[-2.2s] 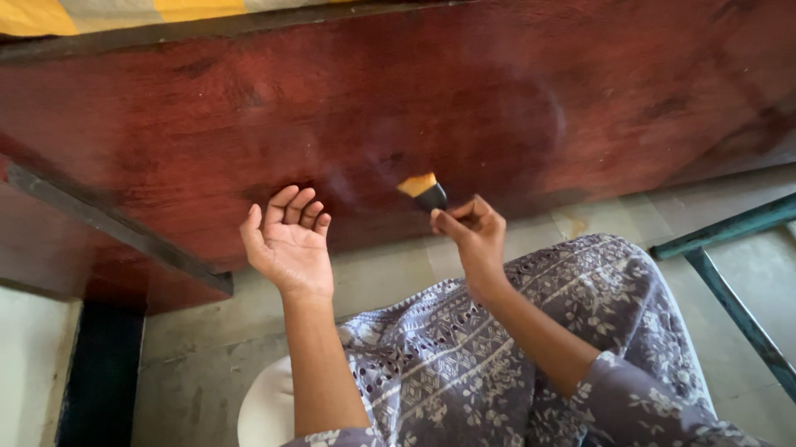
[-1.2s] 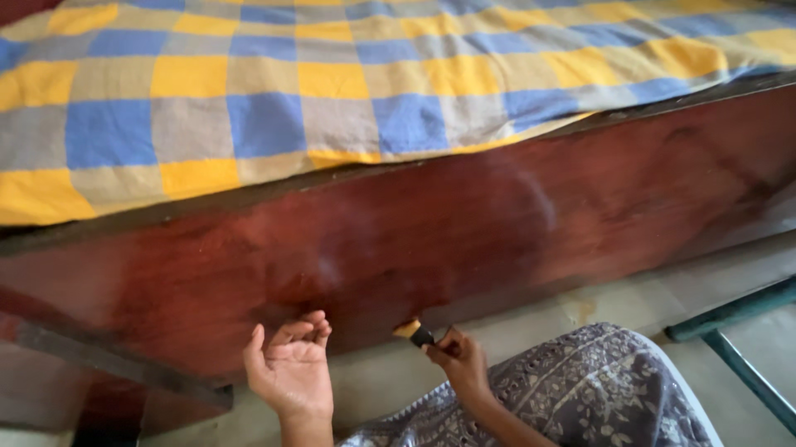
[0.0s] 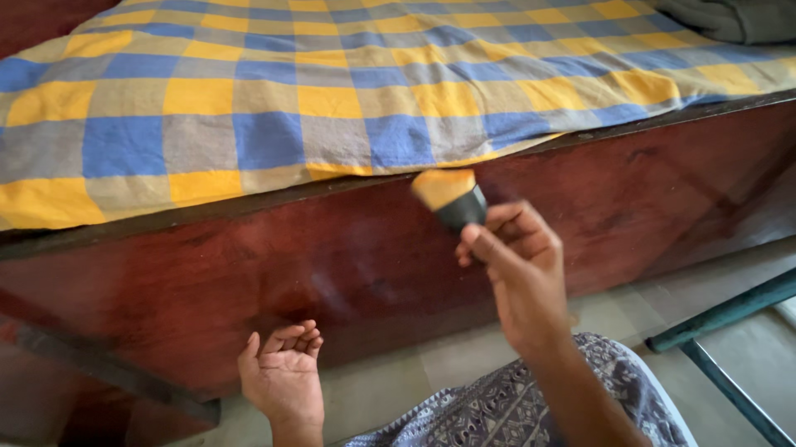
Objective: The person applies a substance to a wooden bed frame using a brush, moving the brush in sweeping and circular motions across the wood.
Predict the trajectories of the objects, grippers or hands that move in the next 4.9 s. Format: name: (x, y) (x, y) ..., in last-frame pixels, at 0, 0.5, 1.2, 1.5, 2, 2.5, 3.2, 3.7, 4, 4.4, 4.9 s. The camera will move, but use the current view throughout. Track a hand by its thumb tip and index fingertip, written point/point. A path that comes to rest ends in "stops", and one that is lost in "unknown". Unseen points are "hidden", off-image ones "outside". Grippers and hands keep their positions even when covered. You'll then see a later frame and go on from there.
black brush with yellow bristles: (458, 205) (467, 257) (453, 345) (453, 275) (523, 207) (513, 289) (495, 301) (568, 175) (566, 211) (556, 278) (582, 302)
right hand: (473, 230)/(483, 221) (476, 274)/(478, 270) (461, 352)/(464, 342) (467, 300)/(467, 304) (535, 225)/(529, 243) (521, 301)/(528, 302) (514, 314)/(505, 314) (576, 200)/(562, 218) (571, 233)/(562, 251) (559, 292)/(558, 294) (585, 312)/(591, 320)

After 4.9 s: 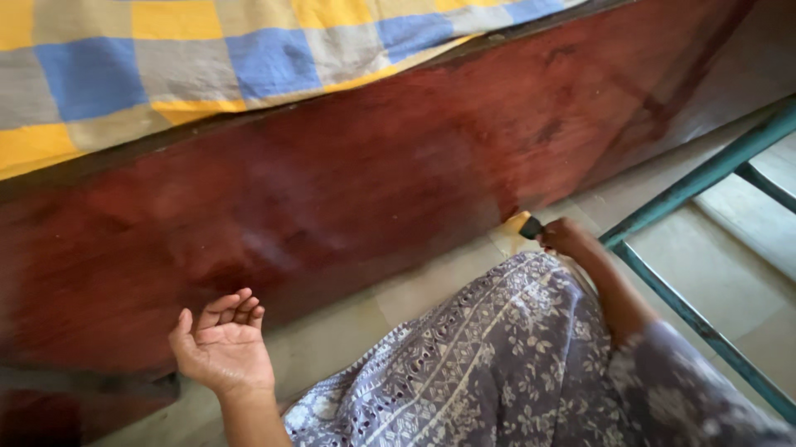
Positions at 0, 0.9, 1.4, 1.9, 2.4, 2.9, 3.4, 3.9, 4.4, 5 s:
black brush with yellow bristles: (529, 227) (517, 222) (586, 138) (558, 213) (558, 196) (555, 184) (541, 197) (547, 185) (610, 83) (572, 150)
left hand: (179, 318)/(230, 301) (180, 319)/(230, 302) (184, 316)/(233, 302) (189, 312)/(238, 302) (204, 309)/(252, 302) (209, 302)/(257, 299) (210, 296)/(256, 296) (216, 289)/(261, 291) (228, 291)/(269, 289) (229, 286)/(269, 289)
right hand: (532, 236)/(538, 244) (519, 237)/(526, 246) (600, 151)/(583, 170) (563, 215)/(559, 229) (566, 203)/(558, 217) (560, 195)/(553, 207) (547, 200)/(543, 218) (553, 192)/(546, 212) (623, 102)/(598, 127) (571, 164)/(549, 176)

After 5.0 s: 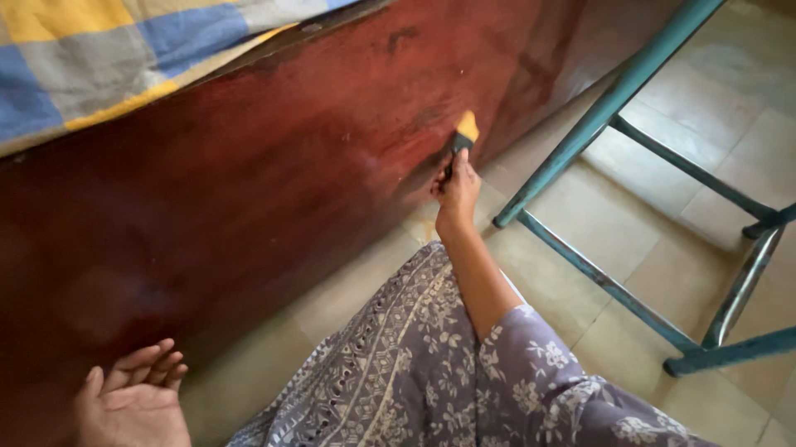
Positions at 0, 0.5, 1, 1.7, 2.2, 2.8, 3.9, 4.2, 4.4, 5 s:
black brush with yellow bristles: (463, 139) (460, 145) (441, 166) (450, 149) (467, 144) (449, 137) (451, 151) (452, 150) (453, 146) (446, 161)
left hand: (93, 375)/(152, 362) (93, 375)/(153, 358) (109, 368)/(166, 357) (109, 365)/(167, 354) (105, 369)/(162, 354) (104, 372)/(161, 360) (112, 370)/(166, 358) stops
right hand: (465, 153)/(447, 169) (464, 159)/(447, 172) (445, 170)/(427, 180) (452, 164)/(446, 177) (460, 146)/(446, 178) (465, 138)/(463, 174) (463, 146)/(462, 182) (466, 147)/(463, 181) (467, 145)/(462, 180) (458, 156)/(455, 184)

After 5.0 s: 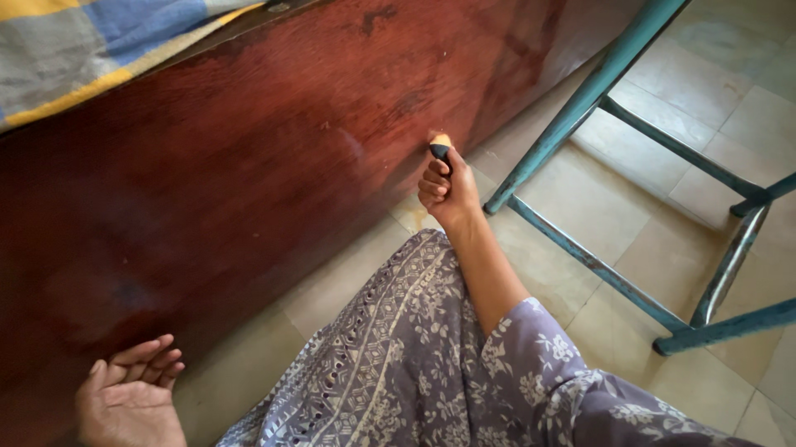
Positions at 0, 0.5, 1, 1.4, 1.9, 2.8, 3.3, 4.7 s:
black brush with yellow bristles: (439, 148) (446, 135) (442, 135) (442, 129) (399, 139) (389, 146) (436, 136) (449, 138)
left hand: (97, 365)/(150, 348) (101, 366)/(153, 346) (99, 365)/(155, 345) (101, 362)/(157, 345) (108, 361)/(160, 343) (121, 357)/(170, 341) (142, 351)/(186, 337) (138, 351)/(183, 334)
right hand: (451, 142)/(448, 171) (457, 132)/(451, 164) (454, 133)/(449, 166) (455, 129)/(449, 164) (419, 141)/(433, 183) (409, 141)/(401, 174) (453, 134)/(446, 158) (469, 139)/(455, 162)

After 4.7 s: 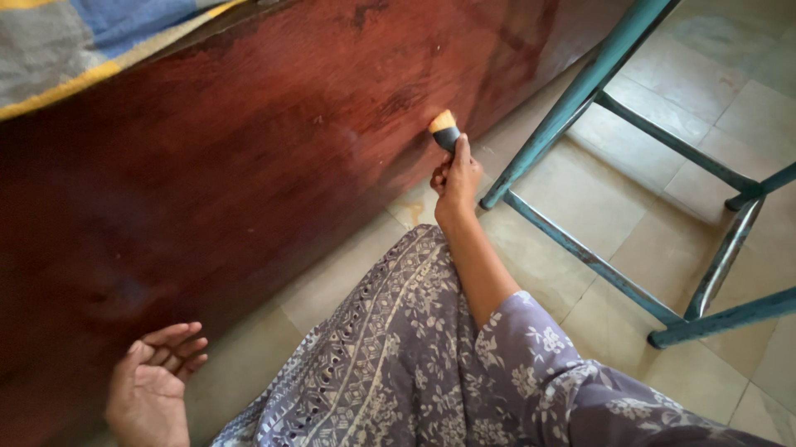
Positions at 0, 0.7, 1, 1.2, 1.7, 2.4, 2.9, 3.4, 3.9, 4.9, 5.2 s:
black brush with yellow bristles: (445, 134) (439, 128) (435, 124) (428, 120) (379, 133) (360, 145) (344, 155) (410, 127) (413, 128) (328, 172) (415, 127)
right hand: (465, 135)/(452, 158) (460, 132)/(447, 161) (452, 126)/(437, 156) (445, 124)/(427, 152) (393, 143)/(387, 156) (377, 157)/(378, 181) (359, 166)/(367, 188) (421, 133)/(418, 165) (423, 133)/(412, 162) (344, 178)/(364, 196) (428, 132)/(413, 162)

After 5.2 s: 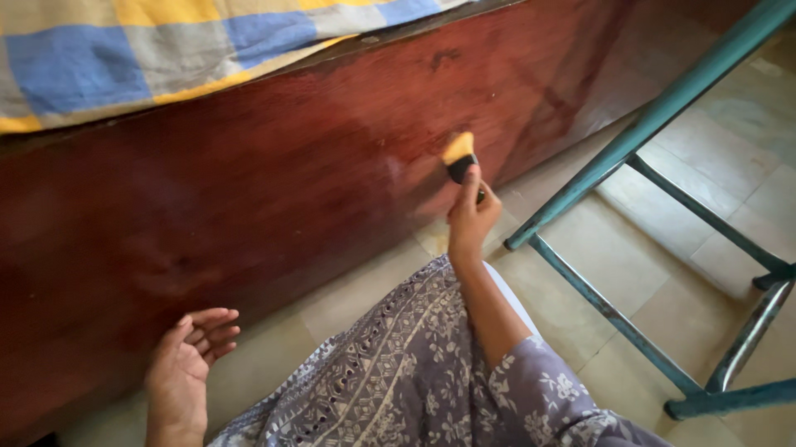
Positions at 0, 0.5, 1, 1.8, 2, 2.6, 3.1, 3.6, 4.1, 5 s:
black brush with yellow bristles: (461, 163) (409, 173) (377, 190) (353, 202) (446, 164) (402, 174) (356, 200) (448, 162) (408, 171) (464, 166)
right hand: (474, 169)/(454, 194) (423, 185)/(422, 209) (394, 198)/(404, 215) (368, 213)/(383, 233) (460, 174)/(442, 195) (416, 187)/(412, 208) (373, 214)/(381, 226) (455, 174)/(441, 196) (415, 189)/(417, 210) (478, 170)/(459, 196)

